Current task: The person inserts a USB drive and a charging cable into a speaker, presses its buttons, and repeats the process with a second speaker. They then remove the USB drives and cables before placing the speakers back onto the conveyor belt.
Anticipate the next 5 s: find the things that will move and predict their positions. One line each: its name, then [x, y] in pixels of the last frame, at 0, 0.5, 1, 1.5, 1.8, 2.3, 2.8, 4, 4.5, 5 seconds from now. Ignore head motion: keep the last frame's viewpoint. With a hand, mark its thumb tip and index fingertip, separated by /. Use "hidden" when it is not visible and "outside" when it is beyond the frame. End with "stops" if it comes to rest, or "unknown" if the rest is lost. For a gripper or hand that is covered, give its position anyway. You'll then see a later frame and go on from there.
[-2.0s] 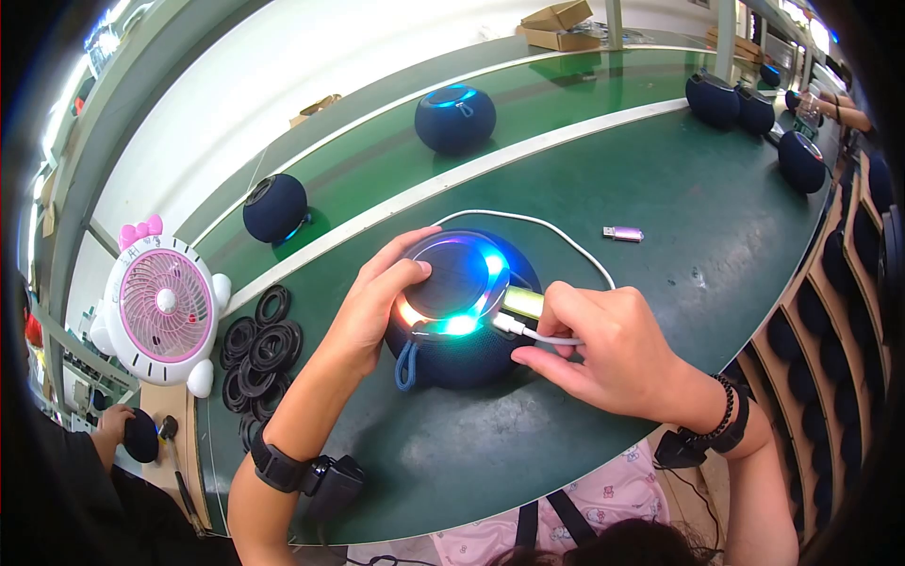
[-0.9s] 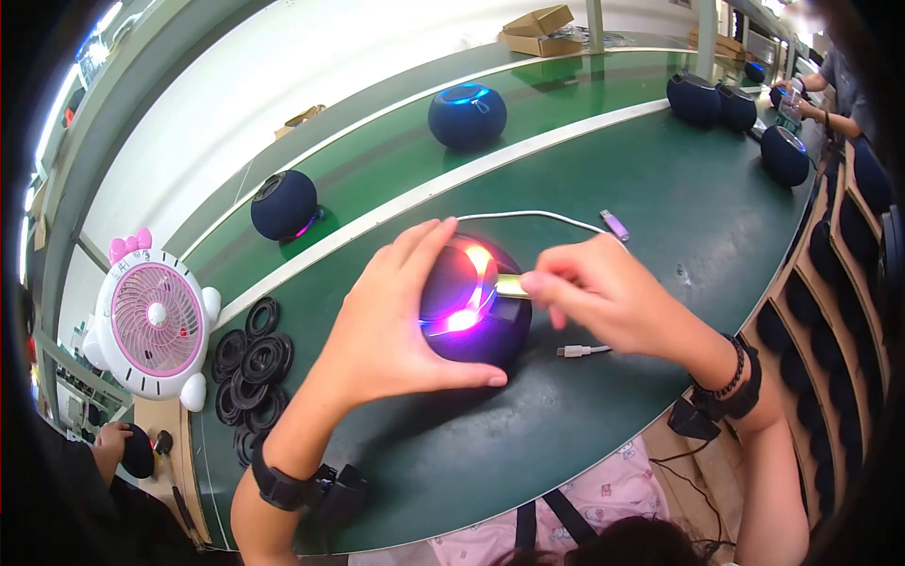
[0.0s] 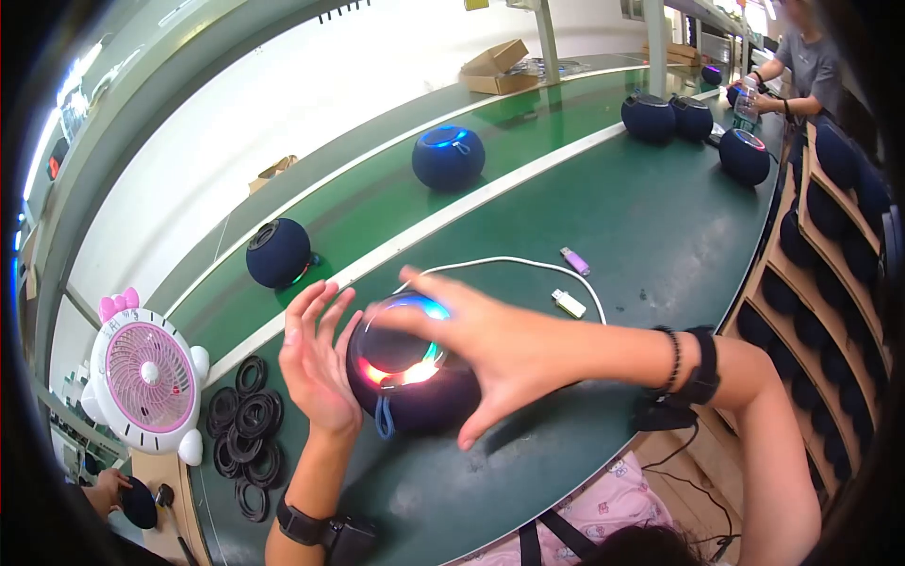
round navy speaker with light ring: [416, 365] [393, 184] [417, 164] stops
round navy speaker with LED top: [279, 253] [279, 253] [283, 242] [342, 330] [430, 358] [462, 344] [454, 356] [418, 375] stops
purple USB drive: [574, 260] [574, 260] [574, 260] [574, 260] [572, 258] [569, 253] [560, 259] [449, 367] [482, 348] [460, 360]
left hand: [309, 328]/[330, 279] [405, 396]/[386, 363] [397, 390]/[375, 359] [349, 365]/[300, 322] [392, 329]/[382, 289] [465, 395]/[443, 279] [463, 417]/[435, 284] [424, 443]/[435, 303] [426, 446]/[437, 303] [425, 447]/[429, 302]
right hand: [467, 434]/[387, 318] [365, 210]/[375, 158] [291, 275]/[286, 224] [389, 238]/[376, 313] [512, 320]/[522, 297] [572, 270]/[571, 243] [560, 272]/[563, 260] [494, 390]/[482, 386] [484, 353]/[478, 333] [489, 367]/[470, 368]

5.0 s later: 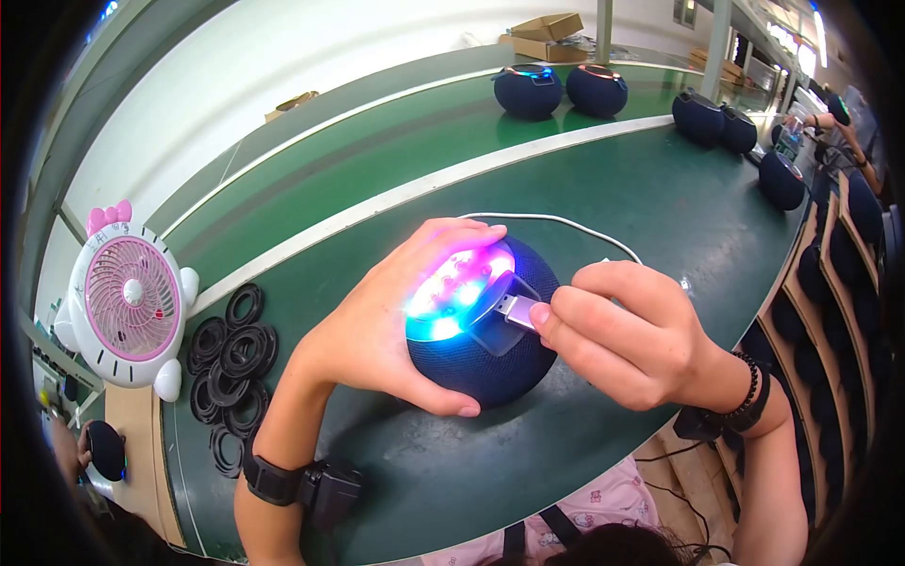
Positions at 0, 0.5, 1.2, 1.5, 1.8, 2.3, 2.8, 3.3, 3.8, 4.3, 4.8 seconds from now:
round navy speaker with LED top: [481, 323] [491, 327] [482, 298] [484, 297] [484, 298] [465, 306] stops
left hand: [462, 411]/[500, 237] [477, 407]/[515, 243] [487, 372]/[497, 234] [490, 371]/[506, 233] [488, 370]/[500, 236] [425, 283]/[443, 222] [443, 284]/[444, 221] [435, 286]/[442, 225] [442, 281]/[444, 223] stops
right hand: [561, 323]/[551, 319] [566, 347]/[560, 329] [595, 373]/[607, 348] [563, 337]/[576, 326] [552, 341]/[563, 332] [537, 338]/[557, 335] [545, 340]/[566, 338] [582, 315]/[600, 318] [567, 302]/[582, 297] [557, 324]/[568, 309] [551, 328]/[567, 310]

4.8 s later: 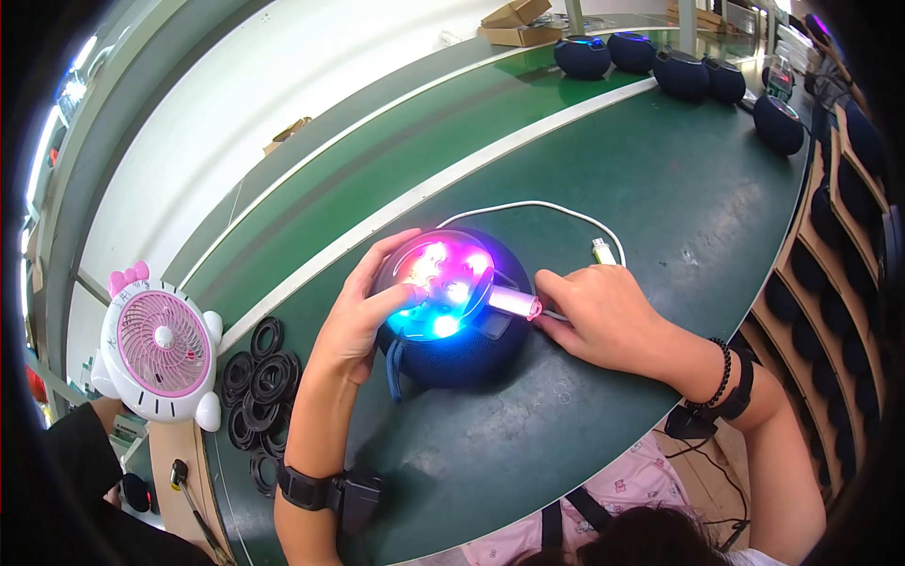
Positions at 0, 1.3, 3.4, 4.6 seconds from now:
left hand: [418, 294]/[421, 236] [422, 294]/[436, 272] [425, 292]/[436, 277] [392, 300]/[415, 276]

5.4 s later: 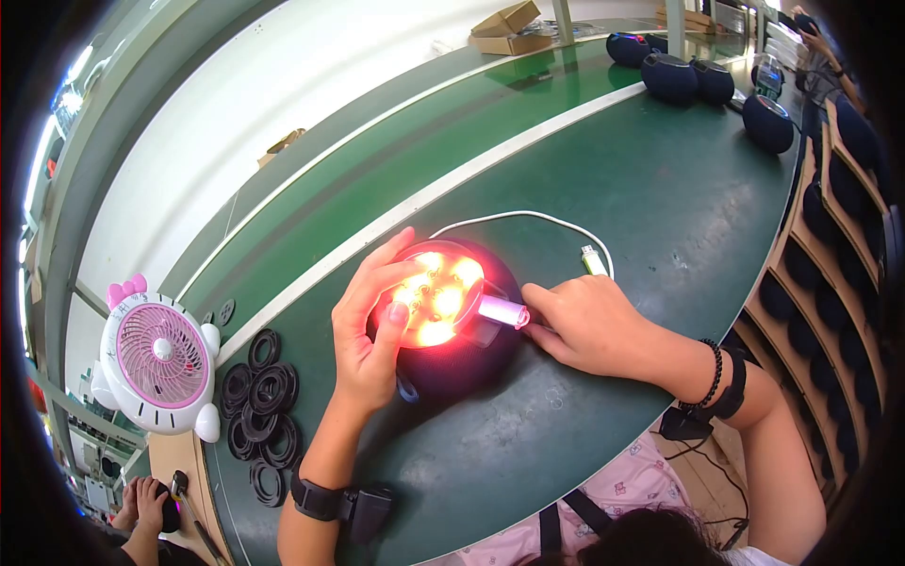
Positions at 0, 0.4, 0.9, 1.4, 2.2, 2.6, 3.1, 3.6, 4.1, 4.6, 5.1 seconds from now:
white charging cable: [515, 214] [516, 213] [505, 214] [500, 216] [500, 216] [500, 216] [393, 279] [393, 287] [392, 281] [496, 216] [502, 212]
white and pink cat-shaped fan: [161, 352] [161, 352] [161, 352] [161, 352] [161, 352] [161, 352] [161, 352] [166, 364] [157, 400] stops
left hand: [404, 305]/[422, 267] [400, 307]/[431, 293] [410, 318]/[411, 252] [407, 316]/[411, 250] [366, 294]/[386, 274] [379, 288]/[389, 277] [173, 312]/[144, 307] [160, 414]/[154, 421] [123, 459]/[135, 474] [466, 346]/[386, 245] [489, 340]/[390, 256]
right hand: [530, 329]/[542, 313] [531, 328]/[542, 313] [536, 332]/[542, 315] [547, 298]/[540, 290] [535, 338]/[530, 317] [531, 346]/[528, 315] [538, 326]/[536, 313] [539, 314]/[542, 311] [538, 314]/[539, 309] [500, 340]/[531, 307] [511, 269]/[525, 319]

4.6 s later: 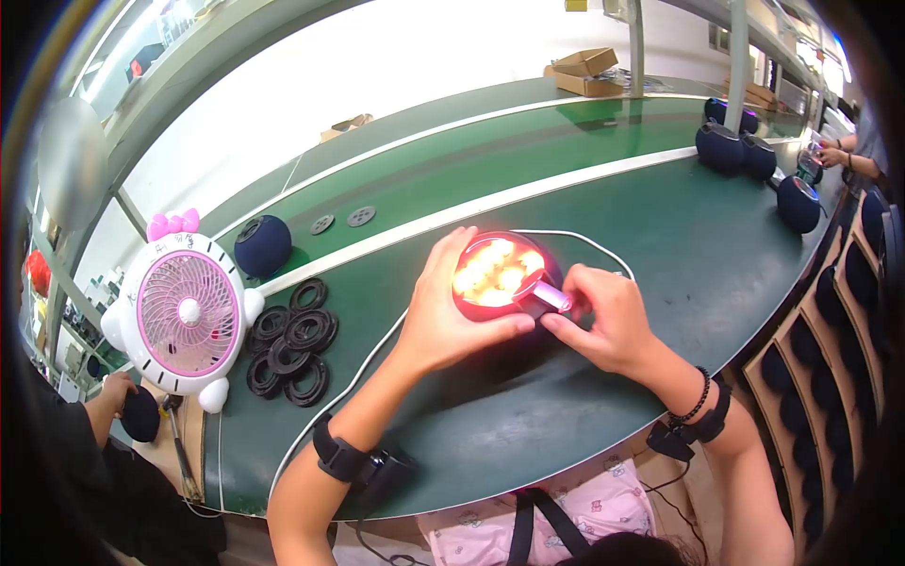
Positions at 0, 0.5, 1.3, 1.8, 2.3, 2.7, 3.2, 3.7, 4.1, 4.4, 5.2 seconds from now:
round navy speaker with LED top: [506, 290] [507, 293] [516, 290] [523, 291] [523, 290] [538, 273] [509, 125] [552, 128] stops
round navy speaker with LED top: [263, 245] [263, 245] [263, 245] [263, 245] [263, 245] [263, 245] [263, 245] [263, 245] [344, 205] [412, 228] [461, 284]
purple USB drive: [552, 296] [555, 288] [563, 297] [607, 281] [616, 235] [650, 249] [648, 248] [647, 245] [650, 240] [631, 238] [528, 250]
left hand: [515, 321]/[468, 227] [534, 321]/[469, 236] [537, 325]/[482, 240] [518, 300]/[476, 236] [493, 254]/[485, 241] [531, 327]/[483, 225] [500, 133]/[445, 109] [443, 141]/[400, 102] [357, 209]/[318, 178] [414, 284]/[388, 182] [470, 346]/[439, 226]
right hand: [543, 321]/[572, 302] [564, 267]/[565, 310] [569, 283]/[582, 325] [616, 276]/[619, 312] [624, 238]/[625, 265] [656, 238]/[667, 256] [656, 247]/[664, 263] [656, 247]/[668, 263] [656, 244]/[668, 256] [640, 243]/[646, 255] [542, 251]/[555, 265]

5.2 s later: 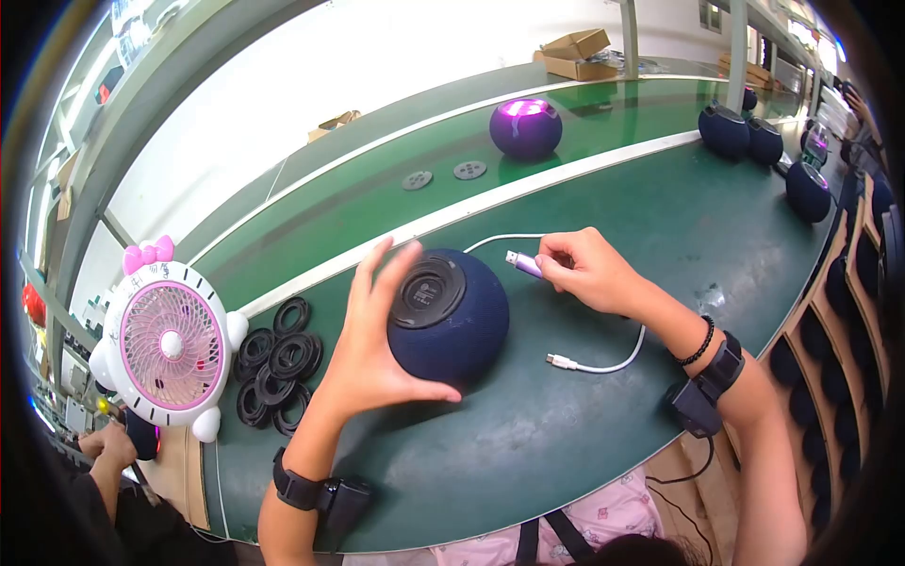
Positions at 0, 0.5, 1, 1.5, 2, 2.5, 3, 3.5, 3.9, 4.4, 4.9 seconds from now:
round navy speaker with LED top: [447, 317] [433, 302] [439, 285] [444, 302] [451, 309] [459, 308] [468, 309] [457, 306] [452, 303] [460, 308] [447, 295]
purple USB drive: [525, 263] [529, 255] [520, 263] [509, 269] [518, 278] [534, 270] [541, 272] [532, 263] [530, 255] [540, 262] [512, 247]
left hand: [463, 381]/[418, 247] [397, 270]/[412, 245] [402, 256]/[421, 223] [407, 267]/[431, 238] [409, 265]/[438, 255] [434, 267]/[464, 245] [442, 272]/[462, 236] [429, 269]/[452, 238] [424, 264]/[442, 242] [441, 274]/[460, 234] [425, 264]/[441, 228]
right hand: [541, 263]/[557, 277] [546, 261]/[553, 261] [536, 248]/[533, 253] [528, 264]/[534, 270] [533, 273]/[546, 280] [546, 257]/[558, 270] [541, 256]/[554, 272] [536, 274]/[542, 267] [548, 250]/[554, 282] [557, 259]/[583, 287] [568, 349]/[591, 334]

